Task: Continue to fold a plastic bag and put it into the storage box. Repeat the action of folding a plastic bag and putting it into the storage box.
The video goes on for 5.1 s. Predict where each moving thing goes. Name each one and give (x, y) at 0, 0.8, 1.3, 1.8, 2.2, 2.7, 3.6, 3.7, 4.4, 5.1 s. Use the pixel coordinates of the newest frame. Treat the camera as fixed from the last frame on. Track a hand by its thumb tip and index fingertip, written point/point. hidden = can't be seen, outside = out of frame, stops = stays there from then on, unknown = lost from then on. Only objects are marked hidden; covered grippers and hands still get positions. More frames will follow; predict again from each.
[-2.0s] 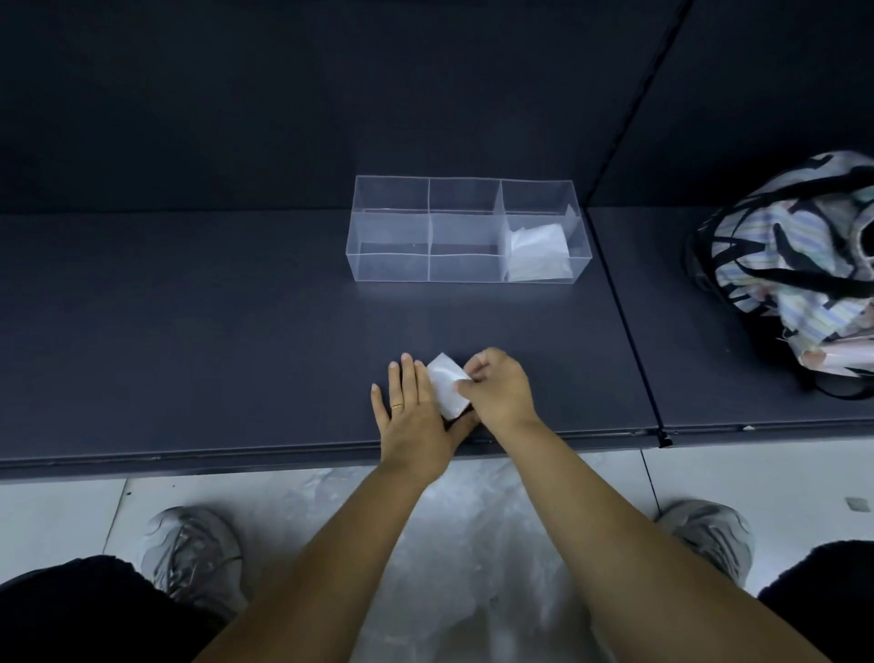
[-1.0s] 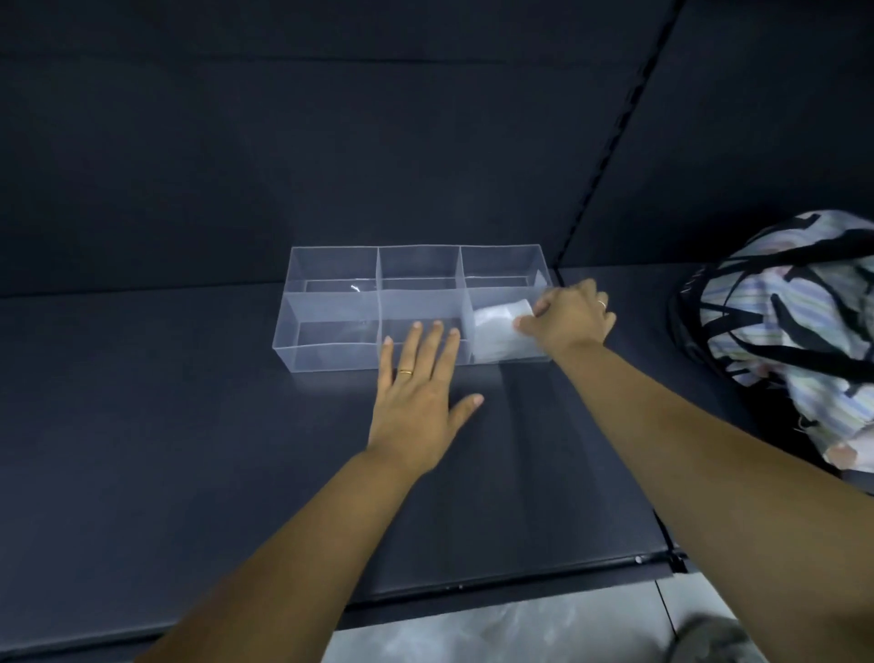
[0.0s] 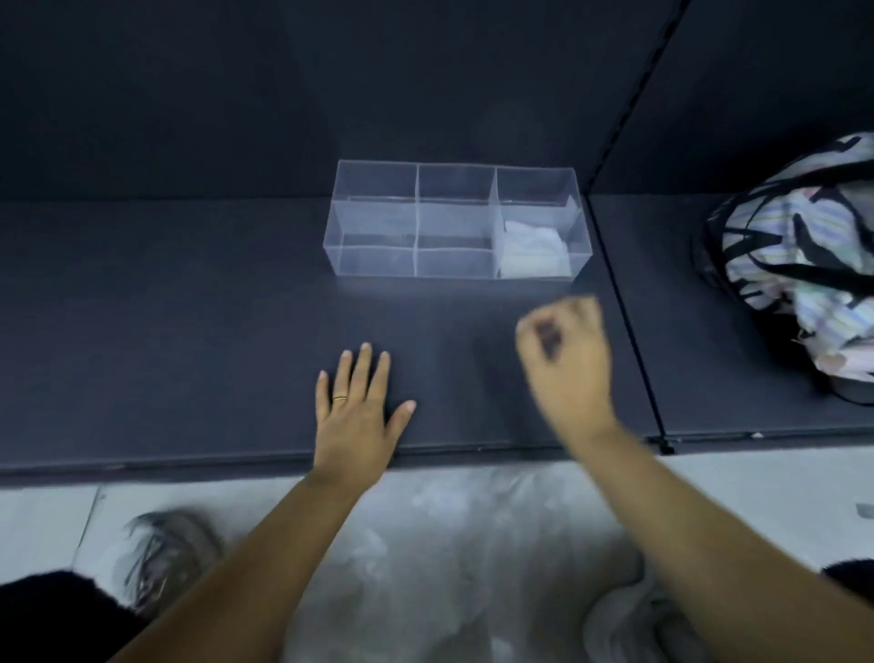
small translucent plastic bag: hidden (448, 479) (536, 374) (495, 396) (447, 425) (492, 519) (365, 408) (359, 410) (374, 362) (388, 323)
left hand: (408, 397)/(380, 347) (358, 403)/(359, 397) (438, 393)/(415, 393) (448, 406)/(450, 400) (377, 411)/(385, 421) (544, 451)/(516, 387) (285, 383)/(296, 396) (291, 374)/(296, 392) (301, 306)/(305, 321) (415, 401)/(415, 391)
right hand: (524, 323)/(526, 331) (504, 413)/(507, 441) (564, 377)/(533, 361) (546, 457)/(595, 334) (544, 389)/(541, 410) (539, 345)/(528, 388) (464, 446)/(466, 403) (448, 454)/(448, 412) (575, 282)/(574, 280) (434, 404)/(442, 387)

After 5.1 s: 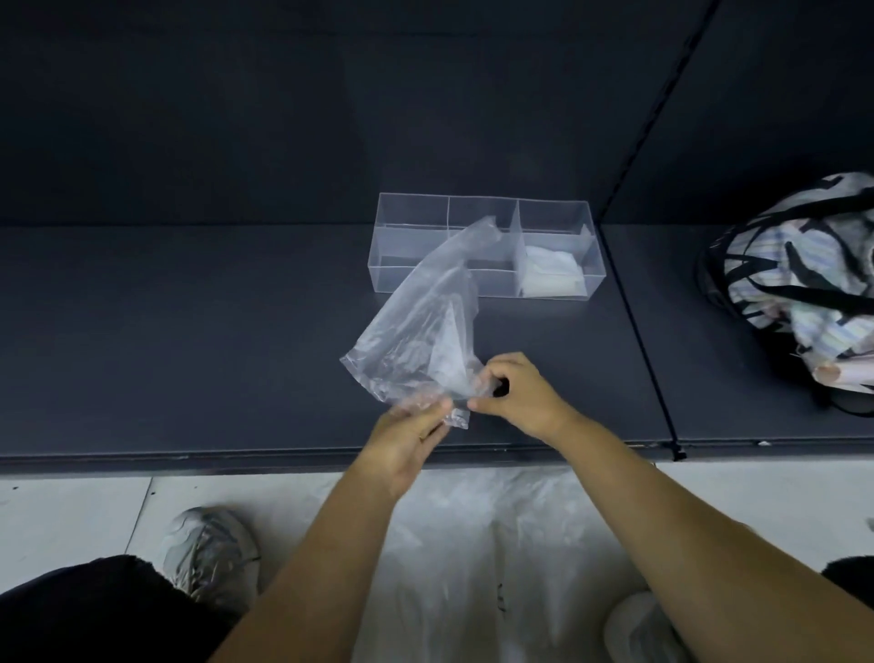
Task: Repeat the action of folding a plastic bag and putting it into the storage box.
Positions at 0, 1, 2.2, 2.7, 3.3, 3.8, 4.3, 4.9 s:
small translucent plastic bag: (426, 332) (451, 390) (450, 369) (445, 389) (447, 369) (442, 360) (454, 356) (448, 362)
left hand: (451, 401)/(448, 394) (383, 430)/(364, 442) (444, 418)/(428, 377) (375, 481)/(400, 450) (355, 358)/(354, 362) (351, 332)/(340, 334) (412, 388)/(401, 340) (424, 388)/(404, 339)
right hand: (466, 405)/(474, 390) (616, 424)/(627, 416) (453, 434)/(465, 383) (553, 466)/(549, 455) (583, 344)/(579, 352) (556, 322)/(566, 344) (393, 361)/(393, 330) (508, 408)/(512, 384)

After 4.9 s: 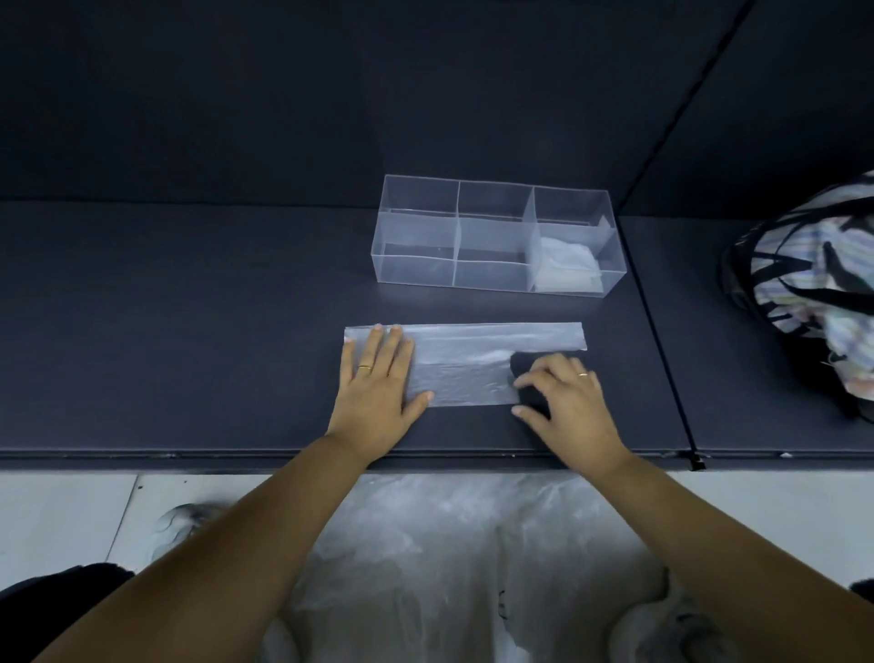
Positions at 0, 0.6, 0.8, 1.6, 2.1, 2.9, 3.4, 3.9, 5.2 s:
small translucent plastic bag: (455, 361) (477, 380) (480, 395) (489, 390) (496, 392) (500, 410) (476, 377) (470, 389) (444, 377)
left hand: (429, 388)/(408, 335) (443, 437)/(464, 426) (450, 457)/(468, 457) (434, 406)/(439, 375) (505, 440)/(481, 383) (609, 486)/(579, 411) (510, 376)/(530, 378) (445, 346)/(447, 354) (501, 423)/(494, 398)
right hand: (518, 410)/(522, 386) (541, 410)/(551, 400) (497, 467)/(498, 388) (535, 381)/(538, 396) (587, 380)/(588, 360) (601, 449)/(603, 440) (529, 424)/(513, 399) (510, 414)/(519, 410) (497, 411)/(498, 410)

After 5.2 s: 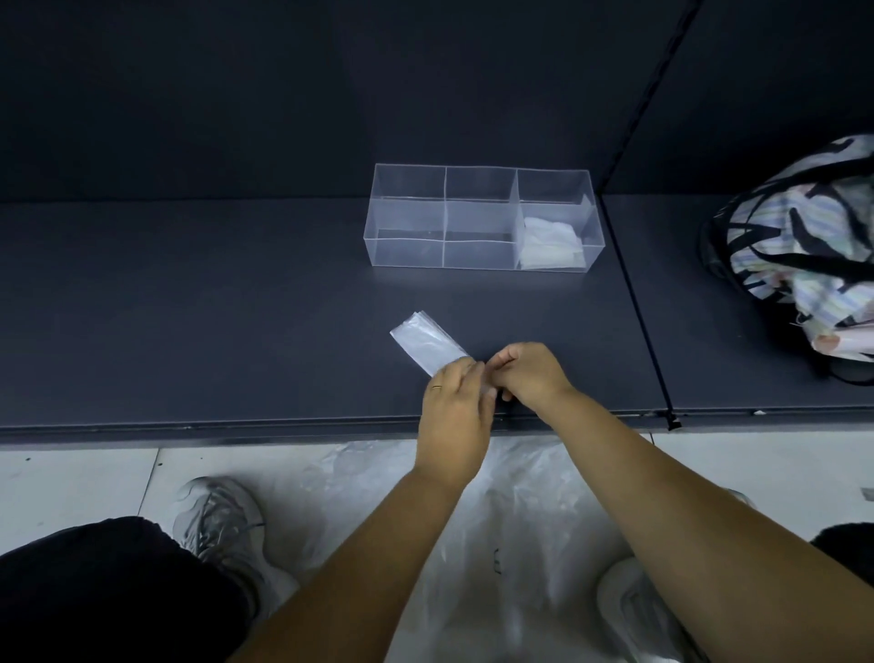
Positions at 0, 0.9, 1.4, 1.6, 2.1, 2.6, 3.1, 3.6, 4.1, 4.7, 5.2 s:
small translucent plastic bag: (436, 349) (452, 365) (453, 360) (448, 360) (443, 358) (472, 364) (546, 283) (549, 240) (549, 243) (555, 246) (555, 246)
left hand: (488, 387)/(482, 365) (441, 348)/(450, 354) (447, 370)/(435, 335) (453, 379)/(427, 333) (456, 378)/(412, 328) (467, 367)/(427, 321) (529, 272)/(527, 268) (513, 275)/(499, 225) (511, 274)/(494, 228) (407, 405)/(378, 353) (408, 399)/(380, 358)
right hand: (486, 379)/(487, 377) (473, 373)/(477, 370) (472, 356)/(468, 359) (459, 362)/(469, 353) (462, 359)/(471, 364) (487, 358)/(489, 338) (554, 280)/(549, 278) (568, 228)/(584, 217) (546, 241)/(573, 232) (447, 490)/(491, 490) (515, 436)/(538, 476)

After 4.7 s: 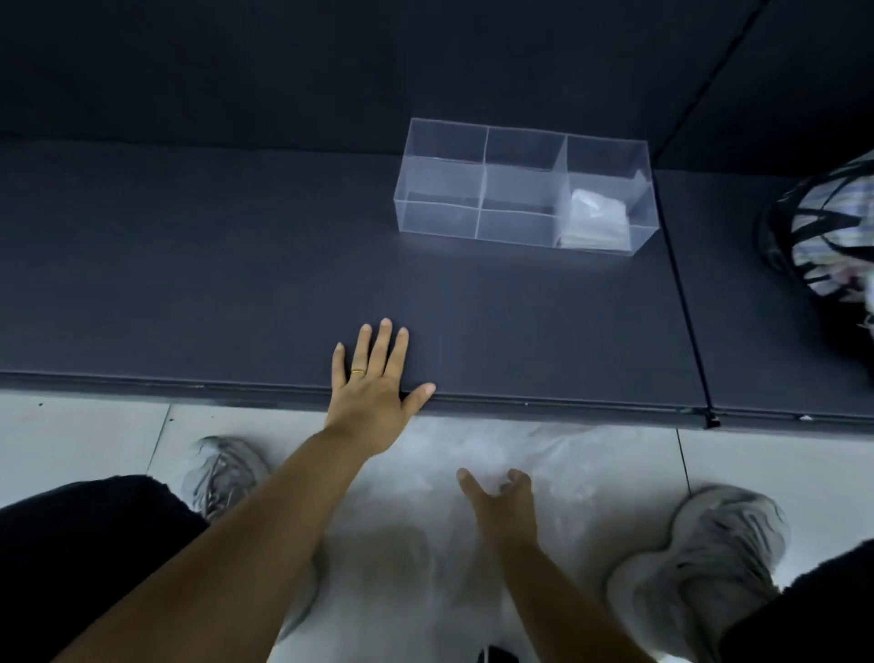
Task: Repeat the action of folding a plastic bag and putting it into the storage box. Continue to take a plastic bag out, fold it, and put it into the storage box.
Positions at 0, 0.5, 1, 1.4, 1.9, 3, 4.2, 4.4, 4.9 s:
crinkled translucent plastic bag: hidden (538, 487) (586, 488) (629, 295) (615, 314) (507, 348) (530, 349) (529, 349) (490, 328)
left hand: (427, 381)/(398, 324) (428, 374)/(400, 329) (617, 452)/(605, 429) (414, 161)/(420, 184) (624, 191)/(582, 128) (406, 386)/(396, 381) (445, 257)/(439, 271) (478, 274)/(467, 290) (428, 245)/(431, 258)
right hand: (460, 470)/(504, 473) (543, 424)/(564, 468) (679, 306)/(700, 385) (781, 314)/(748, 247) (684, 186)/(698, 206) (609, 294)/(607, 302) (666, 288)/(667, 275) (641, 287)/(647, 272) (679, 279)/(675, 285)

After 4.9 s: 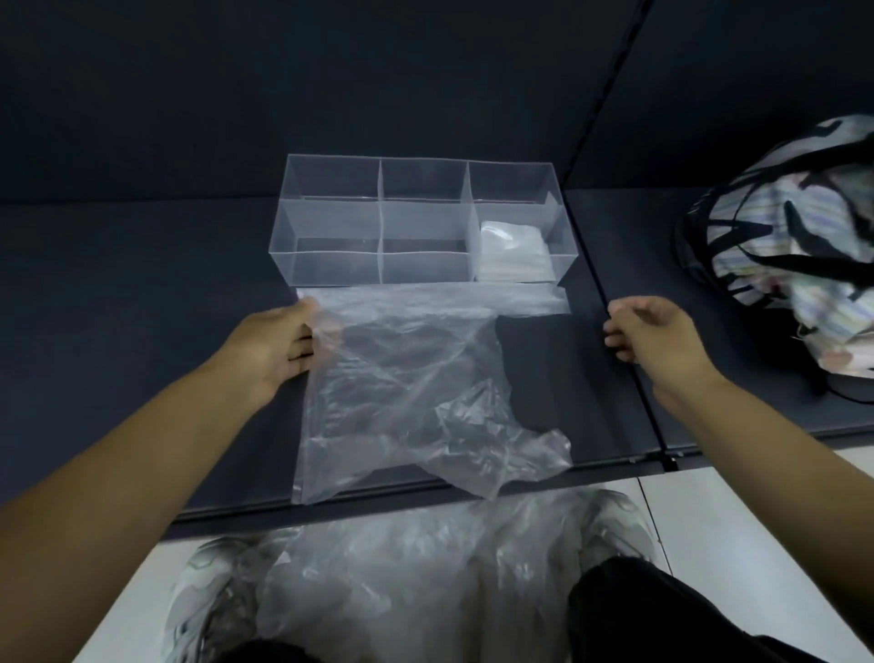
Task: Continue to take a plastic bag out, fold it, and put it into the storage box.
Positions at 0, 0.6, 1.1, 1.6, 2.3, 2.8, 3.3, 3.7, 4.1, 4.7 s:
crinkled translucent plastic bag: (410, 387) (407, 384) (410, 380) (408, 379) (418, 382) (428, 392) (408, 399) (403, 403) (410, 404) (407, 387)
left hand: (319, 298)/(328, 312) (307, 439)/(307, 431) (300, 432)/(299, 422) (299, 432)/(295, 421) (310, 457)/(308, 447) (336, 472)/(310, 462) (381, 463)/(354, 404) (380, 417)/(367, 355) (333, 367)/(305, 315) (426, 515)/(402, 418)
right hand: (609, 305)/(606, 311) (566, 444)/(577, 451) (602, 418)/(587, 420) (635, 422)/(625, 400) (611, 425)/(622, 420) (634, 428)/(634, 416) (414, 439)/(426, 371) (388, 379)/(387, 324) (464, 350)/(482, 300) (398, 475)/(407, 386)

